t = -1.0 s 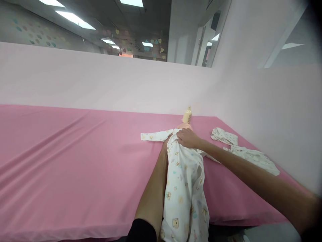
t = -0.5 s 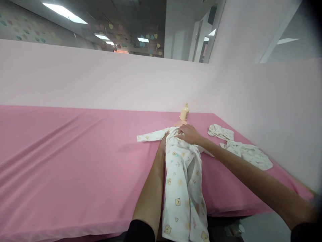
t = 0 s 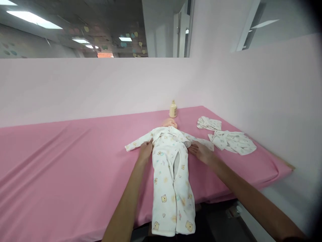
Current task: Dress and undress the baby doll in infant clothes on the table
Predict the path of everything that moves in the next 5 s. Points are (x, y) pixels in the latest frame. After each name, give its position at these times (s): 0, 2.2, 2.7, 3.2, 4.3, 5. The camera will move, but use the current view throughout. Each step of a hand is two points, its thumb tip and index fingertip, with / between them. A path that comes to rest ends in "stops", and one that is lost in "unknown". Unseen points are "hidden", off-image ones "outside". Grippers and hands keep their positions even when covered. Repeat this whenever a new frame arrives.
white printed baby pants: (172, 185) (170, 174) (174, 179) (181, 177) (179, 187) (179, 175)
left hand: (154, 138)/(153, 146) (177, 127)/(176, 129) (183, 135)/(181, 134) (164, 221)/(169, 212) unknown
right hand: (192, 142)/(190, 144) (184, 133)/(183, 133) (186, 134)/(184, 136) unknown

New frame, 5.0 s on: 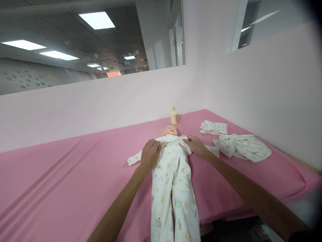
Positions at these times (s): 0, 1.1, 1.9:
white long-sleeved baby top: (171, 143) (170, 150) (168, 148)
left hand: (160, 145)/(161, 147) (153, 166)/(155, 158) (153, 176)/(151, 180)
right hand: (186, 140)/(191, 143) (178, 168)/(180, 165) (165, 165)/(164, 160)

